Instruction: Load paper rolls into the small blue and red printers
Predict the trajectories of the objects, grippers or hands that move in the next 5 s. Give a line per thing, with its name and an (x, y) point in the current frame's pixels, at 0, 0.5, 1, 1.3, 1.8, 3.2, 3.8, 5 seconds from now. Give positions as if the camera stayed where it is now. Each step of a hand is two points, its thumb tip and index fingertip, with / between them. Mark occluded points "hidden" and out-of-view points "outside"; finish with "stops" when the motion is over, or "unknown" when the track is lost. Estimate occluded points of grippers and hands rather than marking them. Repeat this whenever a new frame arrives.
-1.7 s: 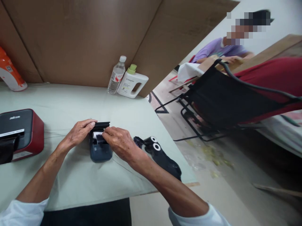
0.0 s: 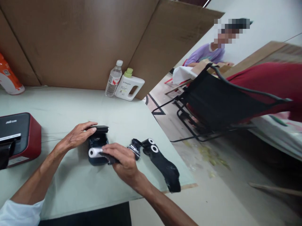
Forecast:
white paper roll with dark printed tail: (97, 153) (97, 159) (102, 147) (99, 137) (97, 137) (98, 137) (102, 137) (98, 144)
right hand: (110, 151)/(102, 153) (111, 159)/(102, 160) (115, 149)/(104, 150) (107, 137)/(103, 140) (103, 137)/(102, 141) (104, 138)/(100, 140) (116, 140)/(105, 139) (107, 144)/(103, 148)

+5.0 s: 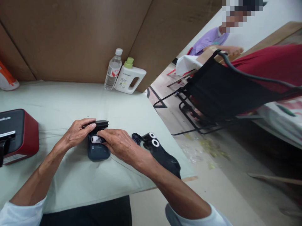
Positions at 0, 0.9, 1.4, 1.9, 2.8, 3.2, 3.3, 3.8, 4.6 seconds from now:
white paper roll with dark printed tail: (96, 139) (96, 139) (105, 154) (108, 151) (112, 163) (101, 182) (99, 189) (91, 224) (119, 173)
left hand: (98, 124)/(99, 120) (98, 125)/(98, 121) (97, 129)/(98, 122) (97, 129)/(98, 121) (97, 149)/(100, 132) (100, 188)/(106, 168) (97, 193)/(103, 177) outside/(99, 218) (92, 147)/(97, 128)
right hand: (105, 139)/(102, 143) (104, 139)/(98, 141) (108, 155)/(106, 156) (112, 151)/(108, 152) (116, 167)/(111, 165) (107, 183)/(108, 193) (105, 190)/(108, 202) (98, 224)/outside (124, 174)/(120, 174)

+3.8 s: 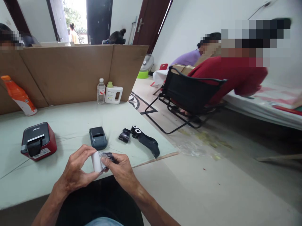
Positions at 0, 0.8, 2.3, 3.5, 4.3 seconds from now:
white paper roll with dark printed tail: (98, 161) (115, 149) (99, 137) (98, 137) hidden
left hand: (100, 166)/(101, 154) (96, 139)/(97, 127) (96, 127)/(100, 126) (96, 127)/(99, 126) (96, 134)/(100, 129)
right hand: (101, 157)/(105, 169) (116, 147)/(116, 152) (107, 136)/(102, 139) (104, 136)/(102, 139) (103, 145)/(99, 143)

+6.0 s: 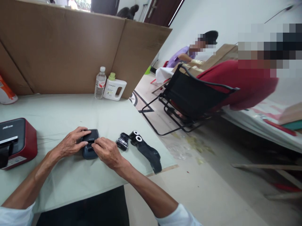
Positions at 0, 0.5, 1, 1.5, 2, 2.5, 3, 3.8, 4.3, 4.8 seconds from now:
left hand: (87, 141)/(92, 133) (87, 142)/(92, 133) (86, 139)/(92, 132) (87, 139)/(92, 133) (90, 142)/(93, 133) (91, 141)/(93, 132) (90, 138)/(93, 132) (93, 141)/(93, 130) (93, 137)/(92, 129) (92, 137)/(90, 128)
right hand: (94, 145)/(93, 149) (95, 152)/(92, 155) (98, 142)/(94, 132) (100, 143)/(95, 133) (99, 141)/(95, 132) (97, 137)/(94, 129) (96, 135)/(94, 130) (99, 133)/(94, 129) (100, 138)/(97, 128) (100, 138)/(96, 129)

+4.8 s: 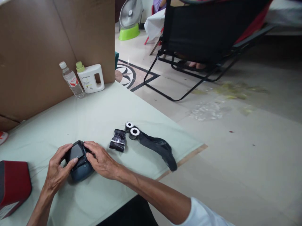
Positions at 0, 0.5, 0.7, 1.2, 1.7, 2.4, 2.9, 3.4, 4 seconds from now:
left hand: (76, 157)/(74, 146) (76, 158)/(73, 147) (75, 159)/(73, 147) (72, 161)/(70, 149) (72, 162)/(71, 150) (72, 163)/(70, 151) (72, 163)/(70, 151) (73, 157)/(75, 149) (75, 157)/(75, 150)
right hand: (86, 154)/(80, 144) (86, 153)/(80, 144) (87, 153)/(81, 144) (84, 156)/(80, 145) (84, 157)/(80, 145) (83, 157)/(80, 145) (83, 158)/(79, 145) (78, 153)/(77, 143) (79, 154)/(79, 144)

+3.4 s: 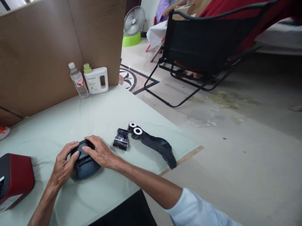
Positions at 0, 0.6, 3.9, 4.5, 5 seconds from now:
small blue printer: (85, 160) (85, 161) (98, 128) stops
left hand: (79, 152)/(80, 145) (81, 152)/(80, 145) (84, 147)/(86, 137) (57, 208)/(63, 199) (53, 223)/(61, 210)

